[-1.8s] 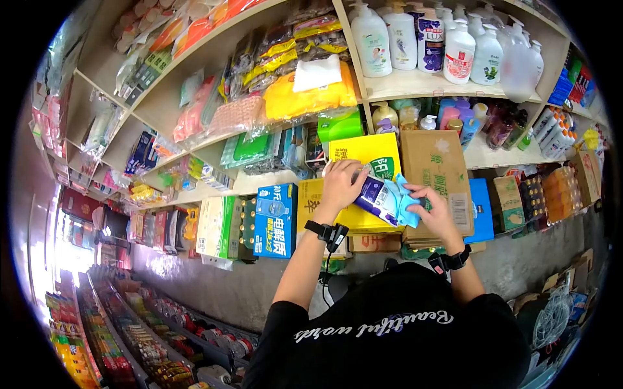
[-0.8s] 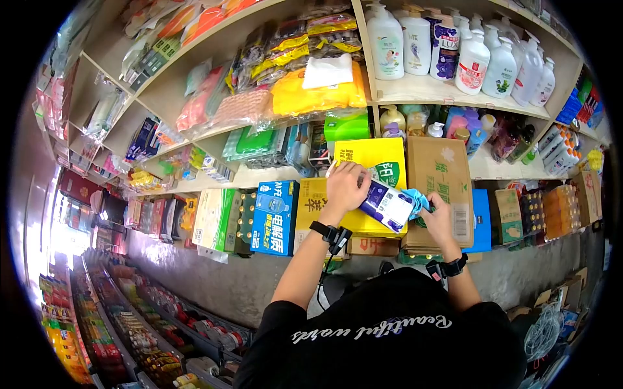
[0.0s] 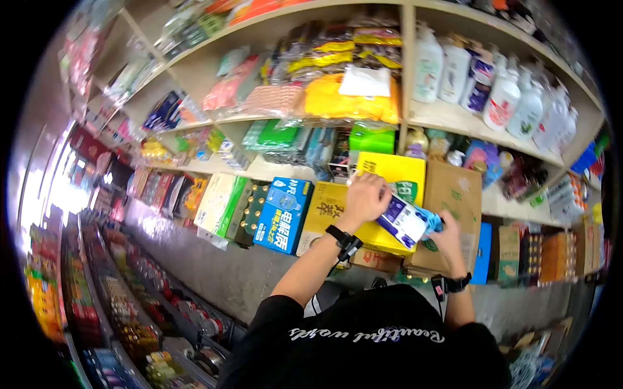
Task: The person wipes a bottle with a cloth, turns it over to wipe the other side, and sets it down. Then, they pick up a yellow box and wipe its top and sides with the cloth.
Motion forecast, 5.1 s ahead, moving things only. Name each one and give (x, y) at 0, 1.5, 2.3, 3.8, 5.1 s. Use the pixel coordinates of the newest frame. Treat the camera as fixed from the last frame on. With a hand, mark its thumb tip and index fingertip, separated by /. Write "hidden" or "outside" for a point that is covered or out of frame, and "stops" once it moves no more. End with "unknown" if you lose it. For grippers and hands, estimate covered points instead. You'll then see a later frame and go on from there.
light blue cloth: (430, 222) (418, 218) (423, 219) (408, 219) (409, 216)
right hand: (425, 233)/(434, 220) (422, 219)/(424, 211) (430, 216)/(432, 210) (409, 226)/(411, 219) (412, 220)/(412, 213)

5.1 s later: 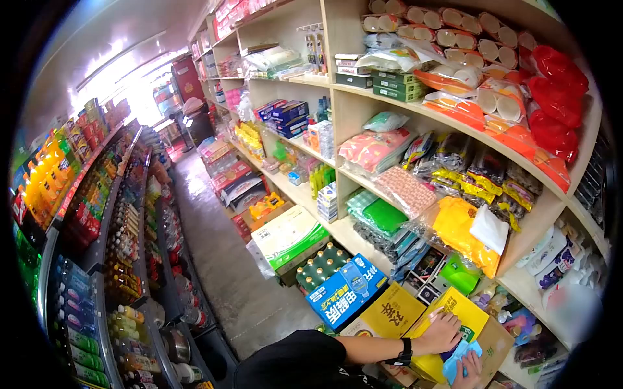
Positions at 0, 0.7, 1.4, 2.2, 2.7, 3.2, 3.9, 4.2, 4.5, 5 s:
purple and white pump bottle: (454, 346) (453, 350) (454, 345) (453, 356) (466, 352) stops
light blue cloth: (460, 359) (460, 359) (463, 354) (473, 360) (467, 349) (472, 348) (472, 347) (466, 348) stops
left hand: (460, 334)/(456, 328) (461, 333)/(456, 327) (462, 331)/(457, 328) (429, 358)/(447, 335) (441, 362)/(453, 336) (442, 364)/(454, 337) (441, 363)/(458, 347) (437, 362)/(452, 347) (439, 363)/(453, 346) (438, 362)/(457, 336)

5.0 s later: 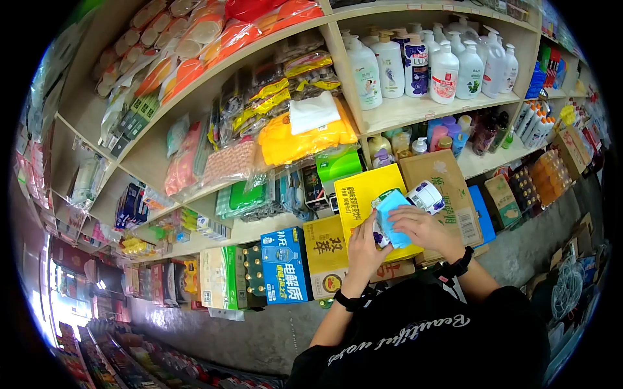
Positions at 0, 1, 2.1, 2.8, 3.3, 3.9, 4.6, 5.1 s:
light blue cloth: (392, 216) (398, 223) (418, 209) (407, 217) (422, 200) (440, 213) (435, 216) (435, 216)
left hand: (392, 244)/(375, 213) (390, 246)/(385, 217) (395, 243)/(378, 219) (397, 244)/(381, 219) (399, 245)/(383, 220) (399, 245)/(384, 218) (366, 258)/(361, 248) (374, 266)/(374, 242)
right hand: (397, 231)/(397, 227) (404, 215)/(412, 205) (429, 200)/(436, 186) (413, 212)/(413, 197) (424, 195)/(429, 184) (437, 205)/(447, 203) (434, 206)/(446, 209) (434, 207)/(446, 209)

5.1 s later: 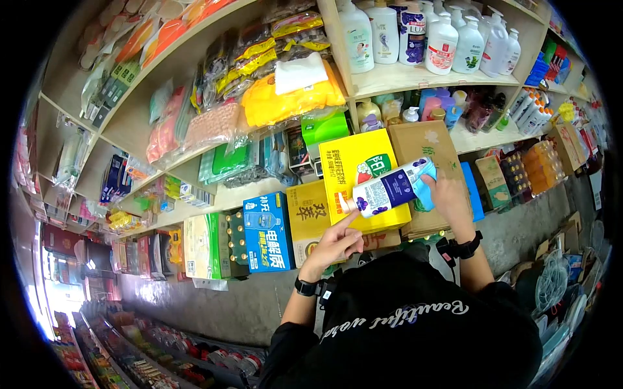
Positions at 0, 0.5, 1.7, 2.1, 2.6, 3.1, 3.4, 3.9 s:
purple and white pump bottle: (395, 189) (395, 188) (376, 180) (377, 176) (364, 173) (384, 178) (385, 189) (386, 190)
light blue cloth: (424, 186) (424, 185) (421, 203) (423, 184) (419, 189) (415, 159) (401, 176) (393, 186)
left hand: (358, 234)/(359, 209) (352, 229)/(360, 211) (362, 193)/(351, 183) (394, 189)/(363, 166) (394, 195)/(362, 164) (379, 208)/(364, 163) (382, 214)/(369, 173) (393, 209)/(376, 176)
right hand: (424, 176)/(437, 180) (423, 177)/(437, 182) (413, 195)/(423, 197) (422, 177)/(428, 179) (417, 183)/(420, 180) (418, 162)/(421, 145) (396, 181)/(398, 168) (390, 177)/(396, 173)

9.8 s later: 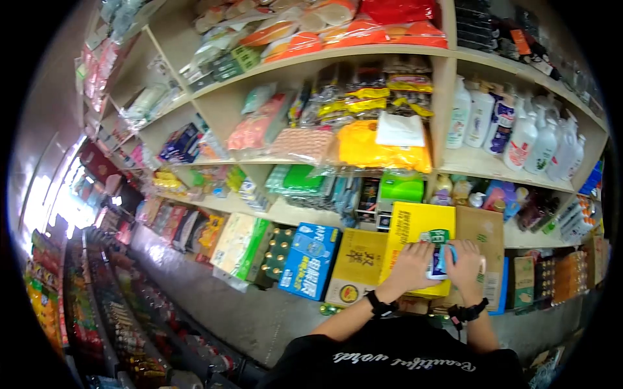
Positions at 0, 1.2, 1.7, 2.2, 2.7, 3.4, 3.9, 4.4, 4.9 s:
light blue cloth: (447, 255) (466, 246) (464, 249) (460, 248) (459, 246) (457, 239) stops
right hand: (449, 248)/(452, 244) (473, 235)/(476, 236) (470, 243)/(473, 237) (466, 250)/(469, 237) (465, 249)/(469, 234) (463, 240)/(465, 230) (462, 233)/(465, 233) stops

